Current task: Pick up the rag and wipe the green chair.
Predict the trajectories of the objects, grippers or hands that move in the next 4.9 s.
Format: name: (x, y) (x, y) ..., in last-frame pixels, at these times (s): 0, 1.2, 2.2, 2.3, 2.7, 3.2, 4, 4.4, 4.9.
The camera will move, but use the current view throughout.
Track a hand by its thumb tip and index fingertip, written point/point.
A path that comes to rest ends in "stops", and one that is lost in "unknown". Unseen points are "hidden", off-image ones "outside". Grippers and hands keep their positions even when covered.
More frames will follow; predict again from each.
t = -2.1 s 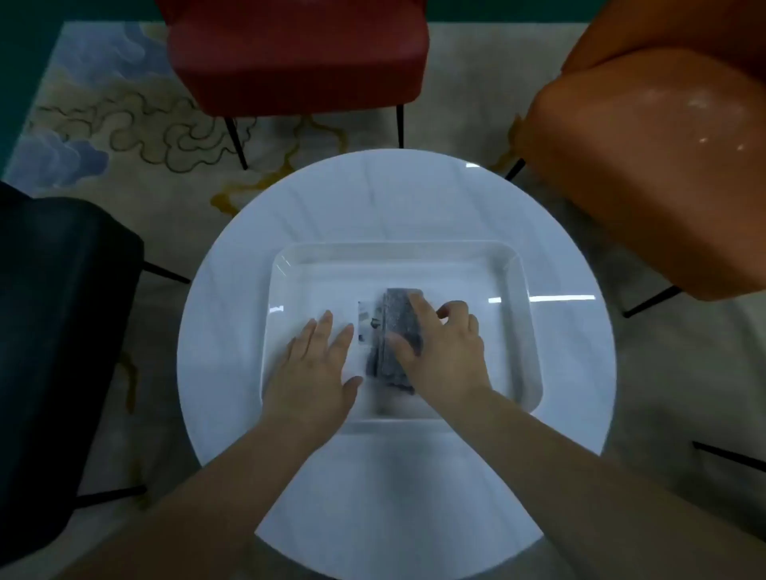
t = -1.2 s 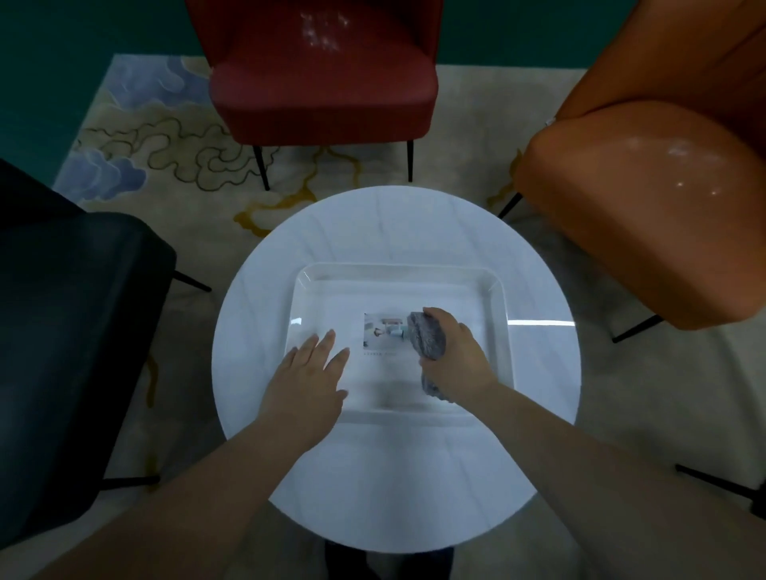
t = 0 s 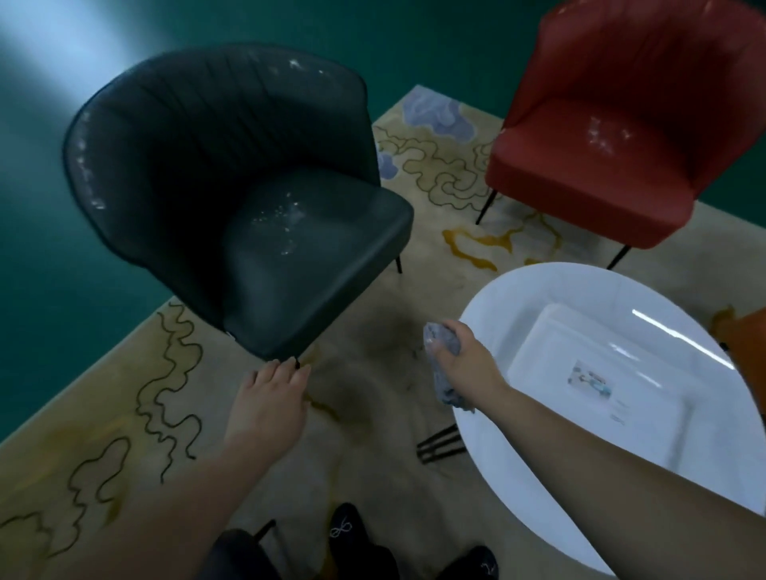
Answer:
grey folded rag: (444, 360) (319, 189) (265, 205) (265, 209) (254, 221) (258, 214) (295, 188) (314, 177) (298, 180)
left hand: (308, 393)/(309, 358) (244, 225)/(228, 210) (254, 233)/(237, 220) (255, 234)/(239, 221) (251, 236)/(234, 226) stops
right hand: (431, 334)/(439, 320) (309, 186)/(311, 169) (261, 208)/(258, 194) (263, 211)/(258, 199) (250, 226)/(247, 213) (260, 217)/(255, 205) (296, 192)/(296, 181) (313, 183)/(314, 172) (297, 183)/(299, 171)

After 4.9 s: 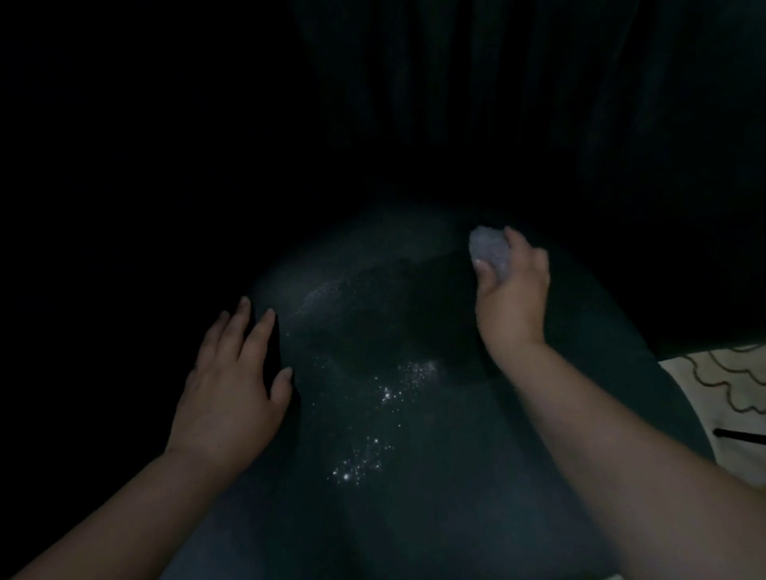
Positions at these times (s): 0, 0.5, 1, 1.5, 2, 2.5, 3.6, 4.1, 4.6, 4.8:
grey folded rag: (491, 252) (313, 280) (359, 317) (404, 354) (463, 353) (348, 376) (329, 389) (327, 314) (349, 382) (420, 334)
left hand: (287, 371)/(265, 312) (270, 369)/(234, 311) (281, 410)/(254, 342) (278, 444)/(262, 374) (245, 466)/(230, 395) (259, 469)/(240, 396) (217, 466)/(213, 400) (218, 455)/(205, 393) (242, 443)/(230, 380) (273, 434)/(259, 370)
right hand: (483, 260)/(507, 228) (316, 295)/(313, 253) (364, 335)/(357, 291) (399, 373)/(408, 334) (458, 366)/(482, 328) (350, 396)/(359, 348) (347, 417)/(340, 372) (329, 326)/(342, 282) (374, 403)/(352, 360) (439, 355)/(426, 312)

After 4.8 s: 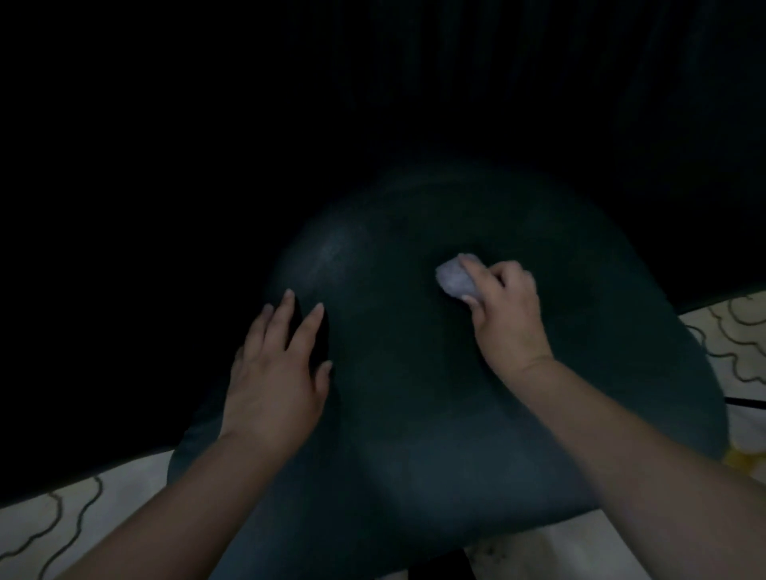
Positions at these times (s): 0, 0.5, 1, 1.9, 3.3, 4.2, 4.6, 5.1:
grey folded rag: (458, 280) (471, 195) (319, 248) (142, 192) outside outside outside outside
left hand: (327, 363)/(313, 307) (339, 314)/(299, 250) (323, 320)/(271, 254) unknown
right hand: (475, 300)/(465, 259) (477, 198)/(491, 164) (329, 264)/(322, 223) (111, 197)/(67, 38) outside outside outside outside

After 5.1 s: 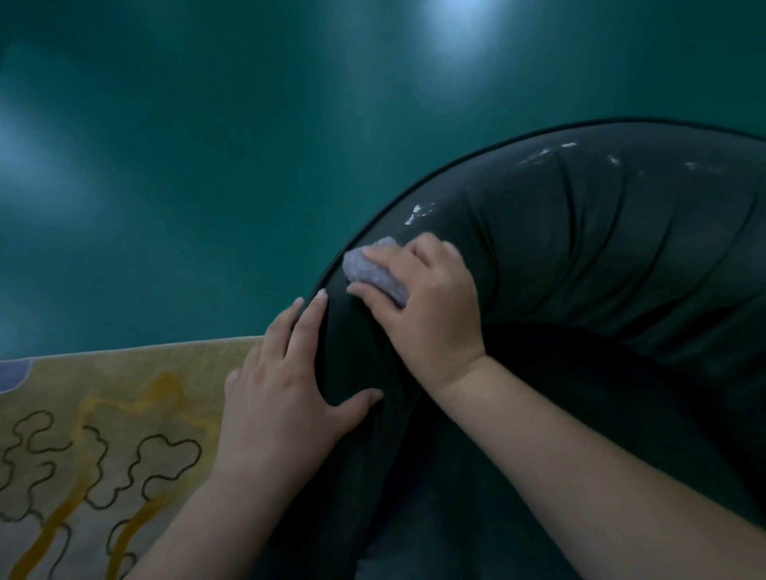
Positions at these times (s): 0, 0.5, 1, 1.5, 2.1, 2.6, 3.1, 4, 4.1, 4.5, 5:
grey folded rag: (375, 273) (383, 274) (396, 244) (429, 207) (378, 349) (429, 357) (549, 269) (518, 158) (577, 148) (559, 151) (626, 142)
left hand: (379, 395)/(320, 288) (402, 352)/(343, 251) (402, 353)/(343, 255) (401, 353)/(341, 256) (372, 423)/(318, 290) (378, 406)/(322, 294) (445, 309)/(401, 217) (503, 263)/(457, 168) stops
right hand: (353, 280)/(370, 249) (365, 283)/(377, 253) (377, 248)/(391, 222) (416, 207)/(432, 183) (369, 364)/(376, 330) (420, 366)/(434, 334) (533, 274)/(552, 240) (517, 166)/(512, 141) (578, 158)/(574, 133) (559, 170)/(560, 133) (627, 157)/(634, 122)

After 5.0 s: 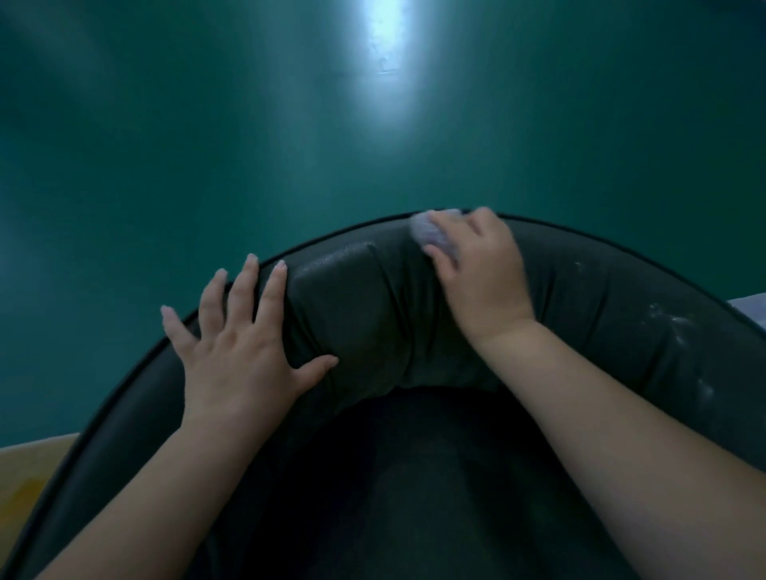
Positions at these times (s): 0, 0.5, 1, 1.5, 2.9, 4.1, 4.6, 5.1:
grey folded rag: (433, 233) (539, 246) (596, 264) (636, 280) (663, 357) (630, 433) outside outside
left hand: (337, 356)/(274, 264) (445, 325)/(409, 225) (466, 338)/(450, 240) (484, 334)/(450, 238) (552, 349)/(540, 250) (555, 352)/(544, 250) (643, 400)/(640, 308) (670, 426)/(671, 336)
right hand: (436, 247)/(438, 216) (536, 261)/(544, 229) (590, 280)/(599, 250) (631, 292)/(649, 263) (652, 373)/(666, 342) (625, 461)/(627, 434) outside outside

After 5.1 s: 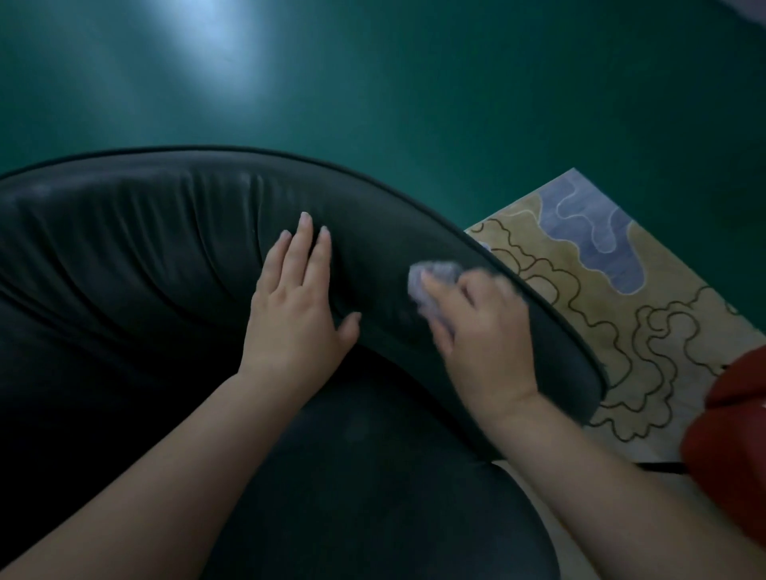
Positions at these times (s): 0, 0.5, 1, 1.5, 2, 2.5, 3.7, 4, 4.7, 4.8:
grey folded rag: (432, 288) (459, 305) (494, 325) (523, 408) (478, 438) (413, 443) (346, 444) (392, 482) outside outside
left hand: (355, 311)/(319, 226) (369, 321)/(335, 240) (371, 326)/(339, 246) (359, 334)/(336, 248) (341, 366)/(333, 286) (302, 499)/(291, 435) (300, 511)/(286, 450) (288, 547)/(273, 482) outside outside
right hand: (432, 309)/(433, 280) (463, 328)/(461, 297) (500, 334)/(493, 313) (521, 417)/(512, 396) (476, 454)/(474, 422) (411, 441)/(430, 419) (345, 446)/(339, 426) (391, 465)/(388, 438) outside outside

